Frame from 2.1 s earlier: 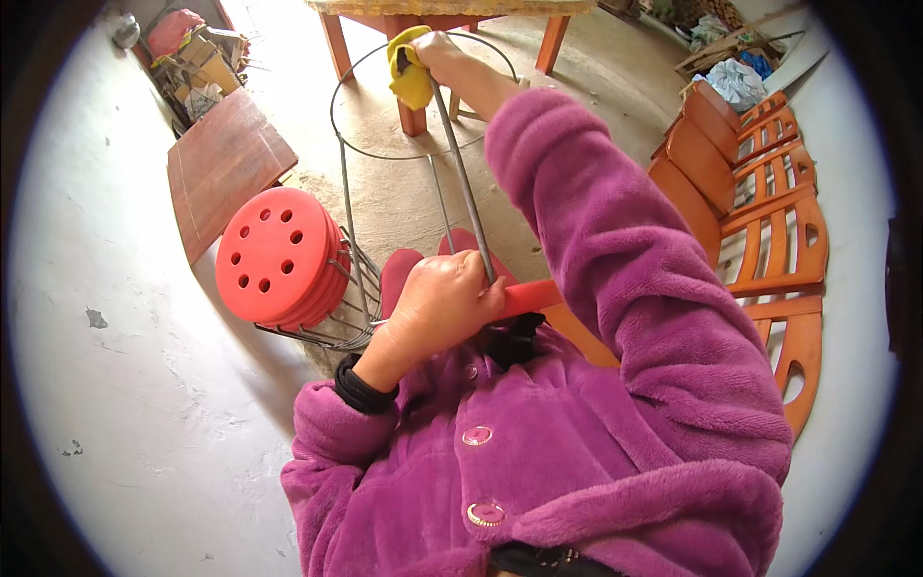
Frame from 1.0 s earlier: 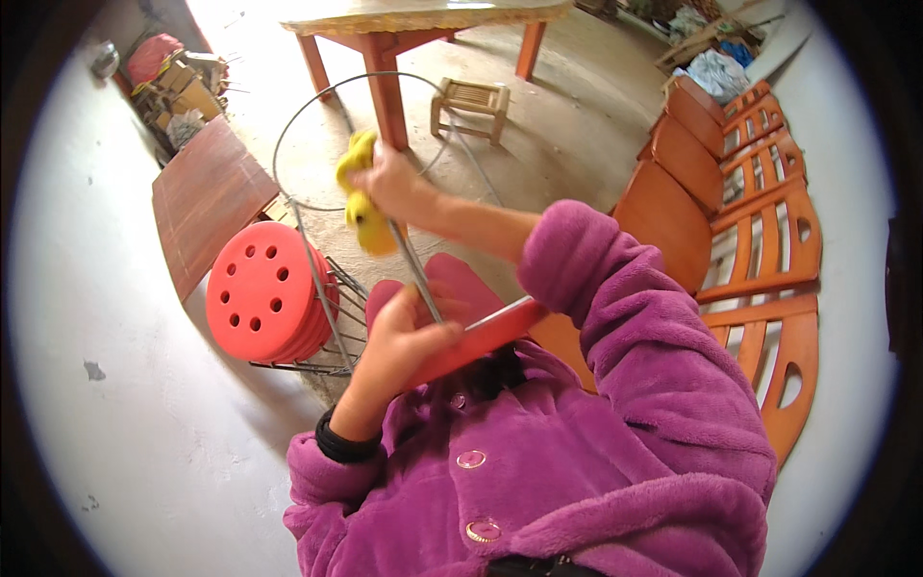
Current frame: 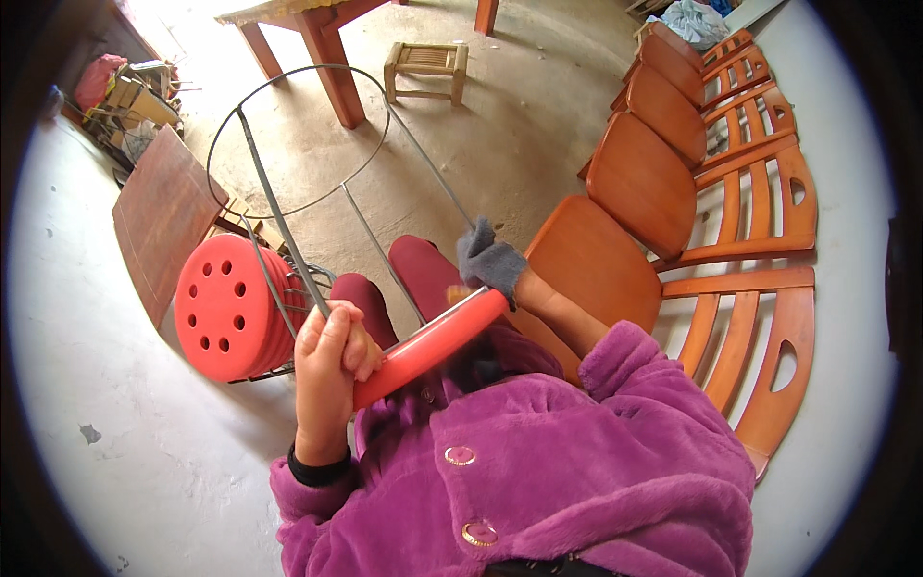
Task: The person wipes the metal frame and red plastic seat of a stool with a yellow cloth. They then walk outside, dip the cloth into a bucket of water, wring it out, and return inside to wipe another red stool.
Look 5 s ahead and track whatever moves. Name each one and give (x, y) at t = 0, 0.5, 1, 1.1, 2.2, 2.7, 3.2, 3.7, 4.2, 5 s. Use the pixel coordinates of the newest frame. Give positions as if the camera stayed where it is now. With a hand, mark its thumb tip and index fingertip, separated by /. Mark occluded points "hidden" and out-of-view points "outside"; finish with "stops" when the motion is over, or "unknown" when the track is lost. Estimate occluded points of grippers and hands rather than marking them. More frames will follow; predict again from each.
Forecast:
red stool with metal frame: (430, 343) (432, 359) (424, 359) (415, 366) (397, 371) (397, 374) (403, 377) (391, 375) (396, 374) (414, 365)
yellow and gray cloth: (490, 260) (398, 93) (489, 274) (495, 278) (575, 223) (486, 291) (440, 126) (475, 279) (461, 178) (351, 186)
left hand: (339, 307)/(356, 316) (361, 349)/(377, 350) (336, 325)/(351, 331) (314, 331)/(328, 337) (331, 213)/(341, 229) (306, 252)/(330, 251) (318, 267)/(338, 264) (320, 261)/(342, 261) (330, 266)/(347, 270) (275, 267)/(281, 266)
right hand: (454, 268)/(456, 257) (392, 95)/(398, 95) (465, 259)/(476, 250) (467, 267)/(476, 253) (679, 222)/(648, 167) (471, 306)/(482, 267) (437, 87)/(451, 94) (477, 267)/(466, 260) (475, 138)/(468, 135) (307, 35)/(289, 53)

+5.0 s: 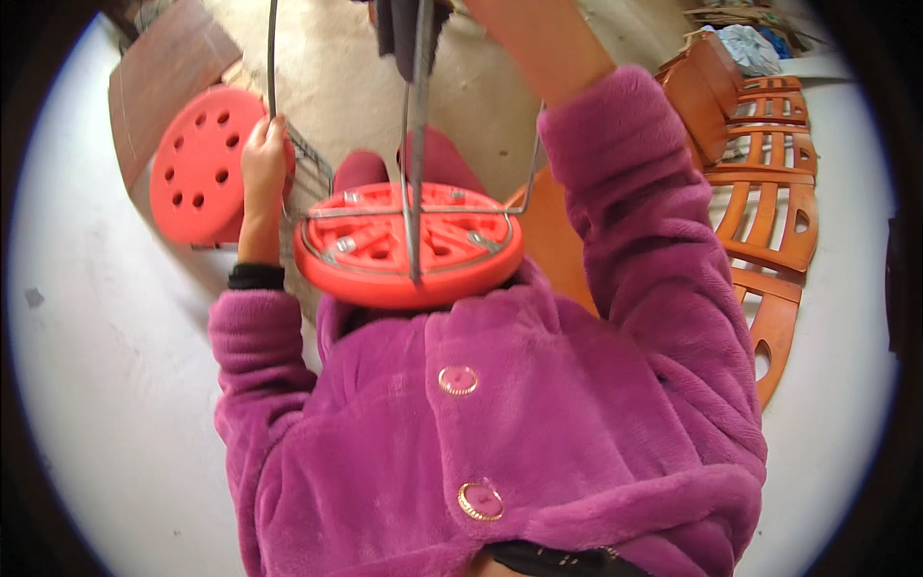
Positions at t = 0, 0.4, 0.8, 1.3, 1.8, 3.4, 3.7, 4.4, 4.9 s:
red stool with metal frame: (410, 242) (405, 241) (388, 247) (383, 247) (354, 229) (371, 221) (375, 221) (364, 214) (382, 210)
yellow and gray cloth: (407, 32) (337, 66) (411, 207) (326, 200) (383, 184) (435, 204) (400, 172) (606, 188) (600, 166)
left hand: (280, 115)/(285, 119) (357, 112)/(375, 111) (356, 166)/(370, 187) (384, 217)/(378, 226) (389, 219)/(383, 218) (352, 213)/(364, 236) (366, 211)/(373, 222) (330, 203)/(340, 230) (319, 197)/(330, 226)
right hand: outside outside (372, 205)/(356, 204) (335, 197)/(325, 187) (385, 232)/(357, 220) (430, 208)/(423, 190) (389, 191)/(380, 179) (676, 144)/(635, 107) (641, 150)/(624, 141)

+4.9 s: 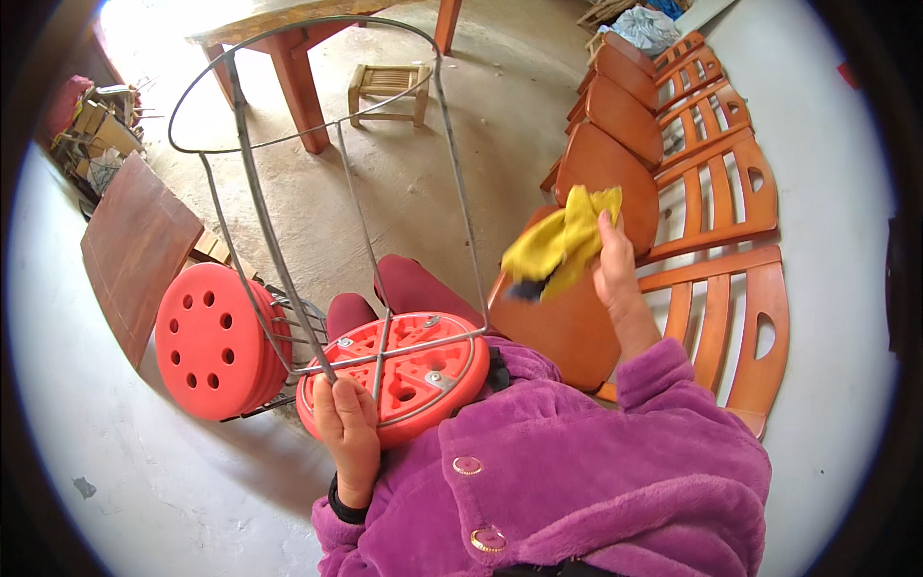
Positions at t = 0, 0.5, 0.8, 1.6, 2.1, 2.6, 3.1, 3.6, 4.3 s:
red stool with metal frame: (392, 372) (394, 368) (399, 362) (392, 368) (400, 394) (411, 388) (413, 379) (407, 375) (400, 365)
yellow and gray cloth: (560, 245) (477, 290) (427, 197) (465, 303) (404, 351) (527, 275) (437, 283) (358, 115) (450, 295)
left hand: (336, 377)/(354, 398) (337, 376)/(352, 391) (330, 372)/(342, 386) (311, 382)/(329, 391) (242, 327)/(225, 314) (262, 250)/(291, 225) (271, 252)/(298, 229) (283, 254)/(313, 225) (278, 266)/(297, 235)
right hand: (591, 216)/(572, 212) (475, 302)/(486, 248) (416, 191)/(447, 129) (468, 301)/(466, 266) (404, 384)/(387, 307) (624, 250)/(527, 230) (438, 307)/(423, 266) (359, 99)/(375, 79) (463, 290)/(457, 279)

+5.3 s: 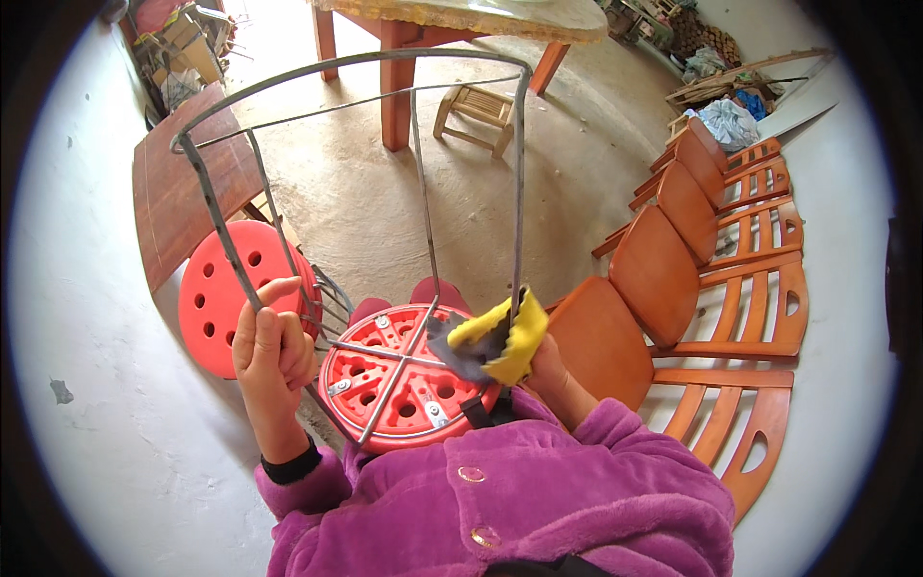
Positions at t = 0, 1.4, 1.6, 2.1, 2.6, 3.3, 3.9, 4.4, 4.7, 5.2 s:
red stool with metal frame: (407, 372) (410, 369) (414, 371) (415, 376) (414, 378) (411, 251) (426, 238) (434, 220) (436, 215) (442, 199)
yellow and gray cloth: (495, 340) (423, 261) (443, 280) (508, 354) (507, 350) (492, 260) (494, 234) (496, 210) (494, 201) (503, 230)
left hand: (257, 306)/(290, 277) (256, 323)/(282, 292) (263, 323)/(285, 299) (337, 392)/(331, 371) (348, 423)/(345, 392) (357, 211)/(351, 206) (383, 182)/(382, 188) (401, 167)/(400, 171) (400, 171)/(398, 173) (390, 187)/(391, 192)
right hand: (522, 319)/(495, 310) (428, 255)/(427, 237) (456, 281)/(457, 263) (514, 399)/(498, 367) (490, 394)/(492, 356) (487, 257)/(487, 233) (491, 221)/(485, 210) (493, 195)/(489, 192) (491, 187)/(490, 185) (503, 219)/(499, 219)

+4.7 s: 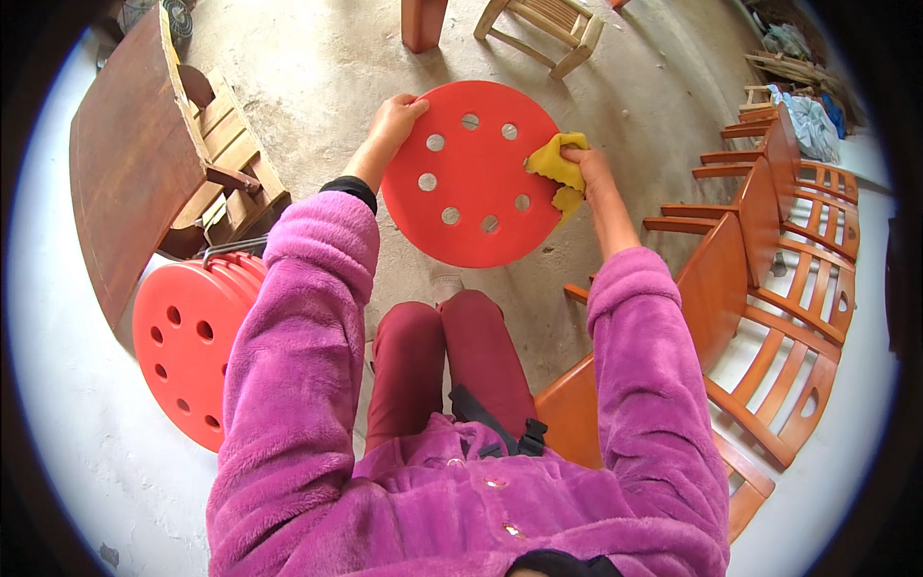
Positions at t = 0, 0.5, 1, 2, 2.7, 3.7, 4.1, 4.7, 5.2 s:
red stool with metal frame: (473, 173) (484, 151) stops
yellow and gray cloth: (558, 167) (561, 207) (564, 182) (288, 439) (326, 534) (215, 339) (213, 330) (209, 374) (224, 354)
left hand: (425, 104)/(422, 102) (408, 128)/(410, 130) (422, 189)/(413, 177) (287, 469)/(268, 447) (303, 569)/(281, 534) (197, 336)/(167, 332) (166, 304)/(143, 296) (206, 400)/(180, 405) (270, 373)/(226, 360)
right hand: (558, 147)/(556, 141) (565, 193)/(558, 188) (573, 160)/(566, 157) (306, 441)/(271, 382) (352, 492)/(345, 482) (198, 316)/(182, 279) (166, 295)/(151, 261) (182, 398)/(165, 385) (247, 357)/(220, 336)

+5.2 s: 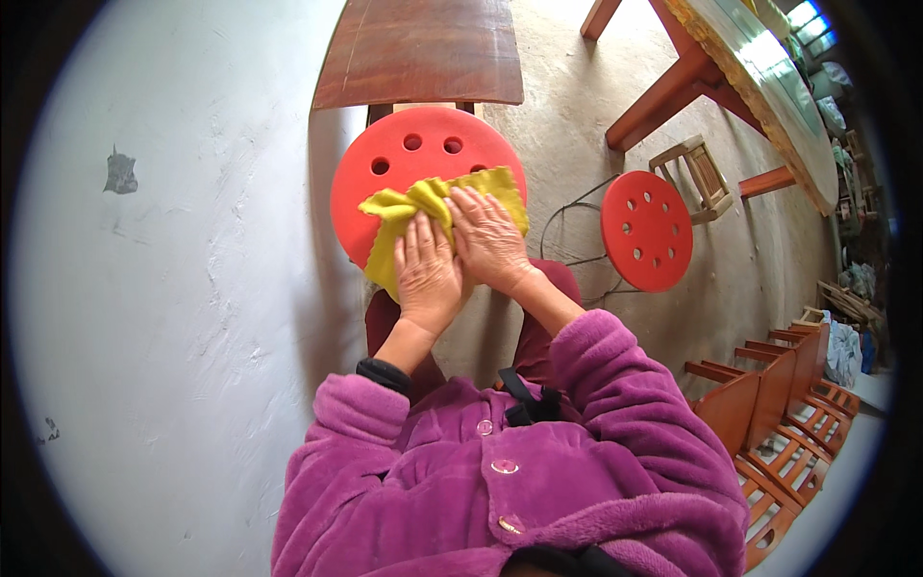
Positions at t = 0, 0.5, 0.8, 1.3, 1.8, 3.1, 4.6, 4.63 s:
yellow and gray cloth: (436, 212) (442, 177) (404, 177) (387, 216) (449, 215) (405, 222) (447, 185) (447, 186)
left hand: (456, 255)/(434, 217) (454, 138)/(447, 108) (382, 142)/(370, 117) (357, 253)/(329, 233) (471, 262)/(457, 226) (377, 252)/(343, 231) (381, 163)/(359, 143) (374, 165)/(350, 147)
right hand: (455, 230)/(449, 198) (458, 120)/(466, 103) (387, 116)/(398, 106) (335, 227)/(329, 201) (471, 234)/(468, 202) (380, 237)/(375, 205) (489, 141)/(501, 135) (489, 140)/(501, 136)

